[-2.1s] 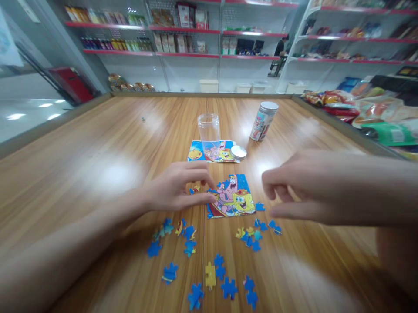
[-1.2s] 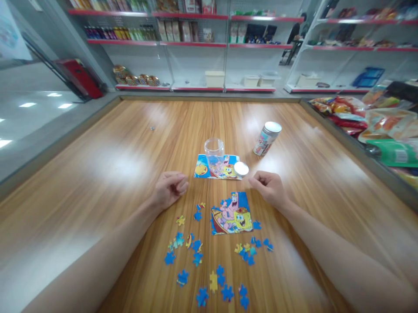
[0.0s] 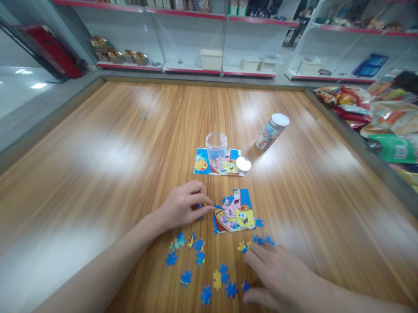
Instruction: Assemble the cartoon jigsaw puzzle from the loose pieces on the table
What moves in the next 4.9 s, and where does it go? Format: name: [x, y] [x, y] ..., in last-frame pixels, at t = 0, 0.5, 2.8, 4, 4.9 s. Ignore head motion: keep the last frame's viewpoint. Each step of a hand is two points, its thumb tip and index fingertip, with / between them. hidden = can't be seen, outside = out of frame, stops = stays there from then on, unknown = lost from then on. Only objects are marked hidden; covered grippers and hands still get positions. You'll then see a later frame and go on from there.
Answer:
blue puzzle piece: hidden hidden [242, 258] [219, 192] [219, 194]
left hand: [210, 208]/[212, 206] [223, 224]/[231, 217] [218, 222]/[223, 217] [212, 207]/[218, 205] [211, 208]/[221, 203]
right hand: [249, 302]/[252, 273] [244, 279]/[250, 273] [242, 247]/[236, 245] [222, 186]/[218, 189] [221, 187]/[218, 189]

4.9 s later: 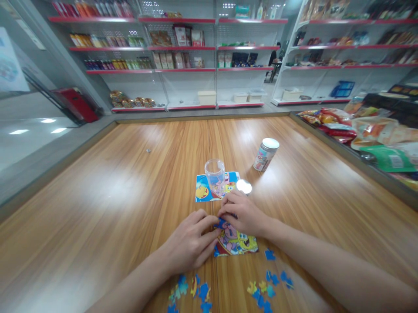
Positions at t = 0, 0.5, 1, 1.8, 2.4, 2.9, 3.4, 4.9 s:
partly assembled cartoon puzzle: [236, 238] [236, 238] [236, 238] [236, 238] [236, 238] [226, 218] [225, 220] [229, 229]
bunch of loose puzzle pieces: [227, 292] [227, 292] [227, 292] [228, 297] [227, 304] [226, 276] [228, 271] [228, 271]
blue puzzle piece: [222, 222] [216, 210] stops
left hand: [215, 240]/[225, 233] [215, 240]/[226, 233] [213, 242]/[225, 231] outside/[192, 240] outside/[209, 248] [230, 289]/[225, 231] [199, 220]/[210, 214] [186, 201]/[189, 201]
right hand: [223, 214]/[221, 217] [236, 206]/[232, 208] [243, 197]/[239, 196] [275, 281]/[263, 226] outside/[245, 255] [238, 280]/[233, 231] [243, 230]/[234, 224] [249, 208]/[245, 211]

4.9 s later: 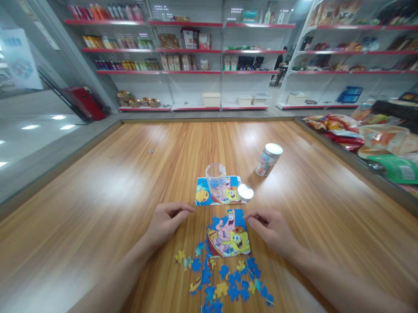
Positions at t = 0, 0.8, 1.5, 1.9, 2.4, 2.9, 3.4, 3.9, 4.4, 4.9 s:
left hand: [187, 203]/[190, 204] [188, 197]/[191, 200] [190, 198]/[194, 201] [191, 198]/[195, 201] [192, 198]/[195, 200] [192, 198]/[196, 200] [193, 199]/[197, 201] [193, 198]/[197, 200] [193, 198]/[197, 200] [204, 222]/[211, 222]
right hand: [250, 215]/[246, 218] [245, 213]/[242, 215] [244, 224]/[238, 226] [245, 219]/[239, 221] [245, 218]/[240, 221] [244, 218]/[240, 220] [243, 226]/[236, 228] [242, 232]/[236, 233] [238, 277]/[243, 273] [236, 305]/[243, 291]

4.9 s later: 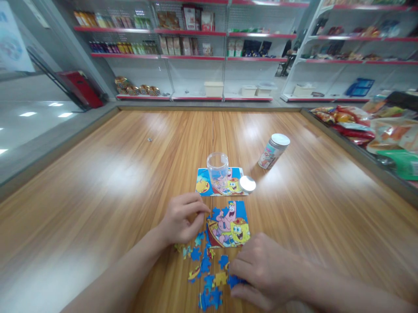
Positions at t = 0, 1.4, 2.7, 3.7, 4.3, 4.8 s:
blue puzzle piece: [233, 281] [229, 282] [220, 221] [214, 216] stops
left hand: [204, 213]/[210, 213] [216, 243]/[227, 227] [224, 227]/[223, 224] [214, 213]/[218, 212] [212, 219]/[217, 217] [203, 217]/[219, 220]
right hand: [235, 293]/[241, 280] [237, 288]/[242, 281] [226, 227]/[227, 226] [234, 222]/[230, 222] stops

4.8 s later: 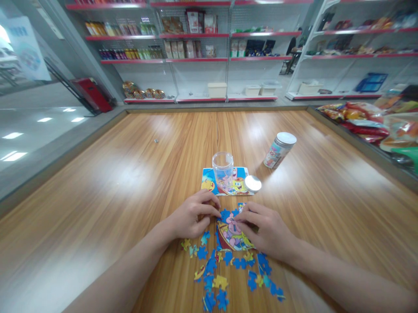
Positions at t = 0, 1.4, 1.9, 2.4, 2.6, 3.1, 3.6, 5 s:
left hand: [208, 217]/[224, 220] [212, 215]/[225, 221] [208, 210]/[222, 215] [212, 217]/[223, 229] [215, 218]/[223, 229] [210, 214]/[224, 225] stops
right hand: [240, 223]/[236, 222] [240, 221]/[237, 223] [238, 218]/[235, 220] [241, 215]/[239, 217] [242, 215]/[240, 217] [247, 211]/[247, 213] [244, 216]/[242, 217] [246, 212]/[246, 206]

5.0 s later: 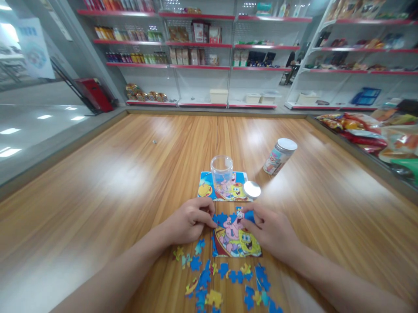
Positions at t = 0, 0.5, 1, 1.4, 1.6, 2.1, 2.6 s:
left hand: [205, 220]/[219, 231] [205, 220]/[219, 231] [205, 220]/[217, 231] [203, 221]/[217, 230] [203, 221]/[214, 231] [198, 215]/[206, 228] [197, 218]/[204, 230]
right hand: [244, 220]/[244, 213] [245, 220]/[244, 216] [245, 222]/[243, 219] [245, 221]/[243, 219] [244, 221]/[244, 221] [245, 221]/[246, 223] [246, 220]/[247, 223]

